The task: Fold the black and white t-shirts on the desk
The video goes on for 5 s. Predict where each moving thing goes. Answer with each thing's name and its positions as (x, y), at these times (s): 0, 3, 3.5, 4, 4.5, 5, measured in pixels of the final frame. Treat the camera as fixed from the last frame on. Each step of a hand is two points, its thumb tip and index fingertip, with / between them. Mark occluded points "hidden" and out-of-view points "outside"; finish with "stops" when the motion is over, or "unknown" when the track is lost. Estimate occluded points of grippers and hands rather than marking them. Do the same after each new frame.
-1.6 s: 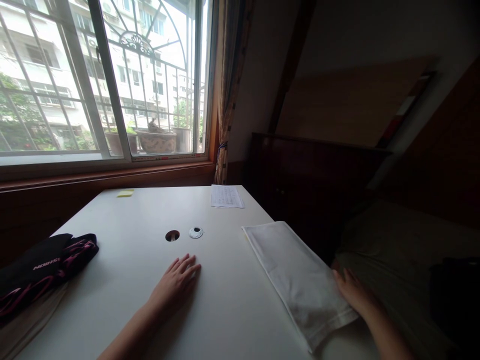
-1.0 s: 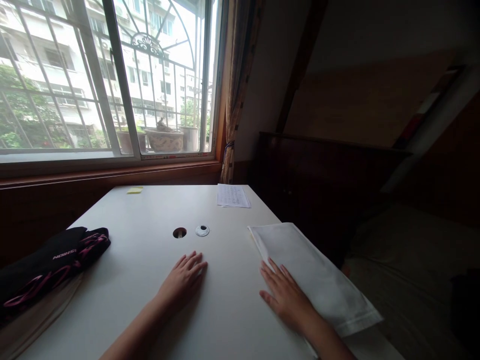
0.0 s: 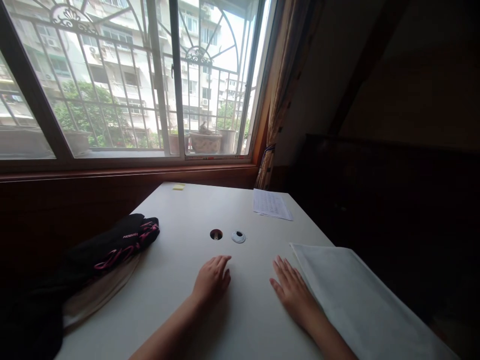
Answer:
black t-shirt with pink lettering: (97, 262) (242, 284) (244, 283) (237, 280) (231, 278) (222, 281)
left hand: (226, 271)/(232, 260) (162, 336)/(188, 291) (118, 267)/(121, 250) (125, 310)/(138, 305) (151, 312)/(169, 294) (155, 299)/(166, 296)

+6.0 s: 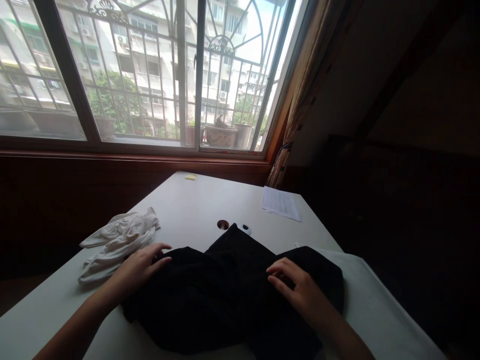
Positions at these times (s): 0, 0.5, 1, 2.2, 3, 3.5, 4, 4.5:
black t-shirt with pink lettering: (233, 295) (234, 294) (236, 285) (227, 287) (245, 299) (247, 298) (246, 298) (257, 305)
left hand: (169, 259)/(172, 250) (153, 271)/(155, 271) (148, 244)/(152, 243) (170, 245)/(174, 245) outside/(231, 316) (194, 310)/(203, 311) (187, 304)/(200, 312) (175, 290)/(188, 290)

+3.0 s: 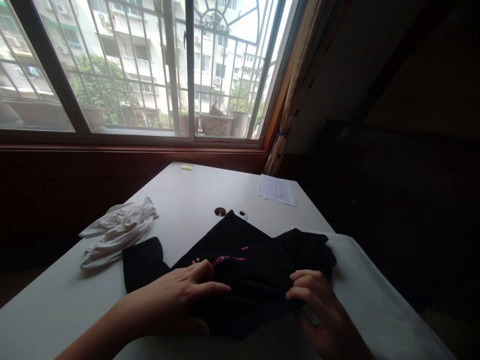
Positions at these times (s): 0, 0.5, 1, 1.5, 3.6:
black t-shirt with pink lettering: (240, 275) (242, 274) (241, 273) (251, 279) (225, 280)
left hand: (198, 331)/(227, 290) (192, 286)/(201, 286) (185, 281)/(197, 287) (173, 269)/(185, 269) (250, 217)/(251, 218)
right hand: (303, 306)/(291, 301) (301, 293)/(294, 290) (303, 307)/(295, 307) (270, 356)/(259, 348) (255, 273)/(251, 264)

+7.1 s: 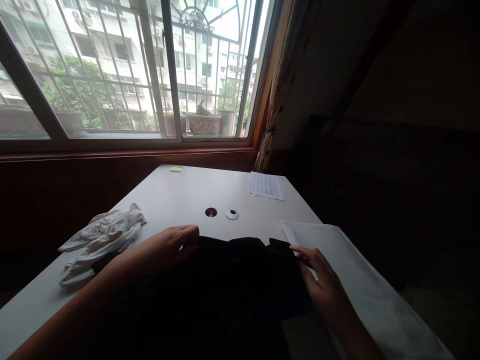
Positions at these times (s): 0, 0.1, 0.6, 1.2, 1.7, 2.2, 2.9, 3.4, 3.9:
black t-shirt with pink lettering: (221, 300) (221, 297) (209, 300) (209, 298) (214, 304) (213, 306) (209, 306) (212, 313) (206, 255)
left hand: (196, 247)/(193, 249) (194, 240)/(190, 241) (185, 244)/(191, 244) (174, 240)/(188, 232) (157, 274)/(176, 281) (159, 293)/(175, 280) (159, 298)/(167, 264) unknown
right hand: (300, 263)/(291, 250) (287, 259)/(279, 245) (246, 275)/(253, 273) (279, 268)/(275, 264) (283, 287)/(259, 285) (287, 287)/(283, 290) (268, 292)/(266, 260) (284, 294)/(277, 305) (291, 182)/(284, 176)

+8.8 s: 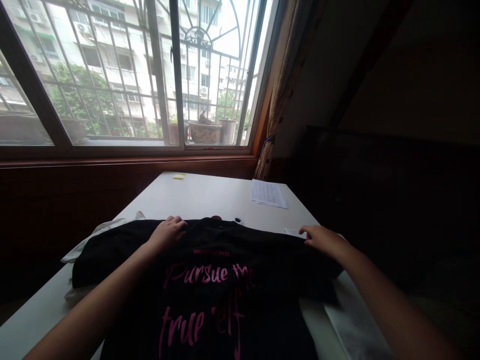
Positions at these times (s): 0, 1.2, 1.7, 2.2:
black t-shirt with pink lettering: (209, 288) (208, 281) (207, 277) (207, 276)
left hand: (183, 232)/(188, 227) (194, 218)/(194, 218) (191, 212)/(192, 212) (192, 212)/(195, 209)
right hand: (307, 242)/(299, 236) (236, 225)/(234, 219) (237, 217)/(237, 216) (235, 217)/(233, 214)

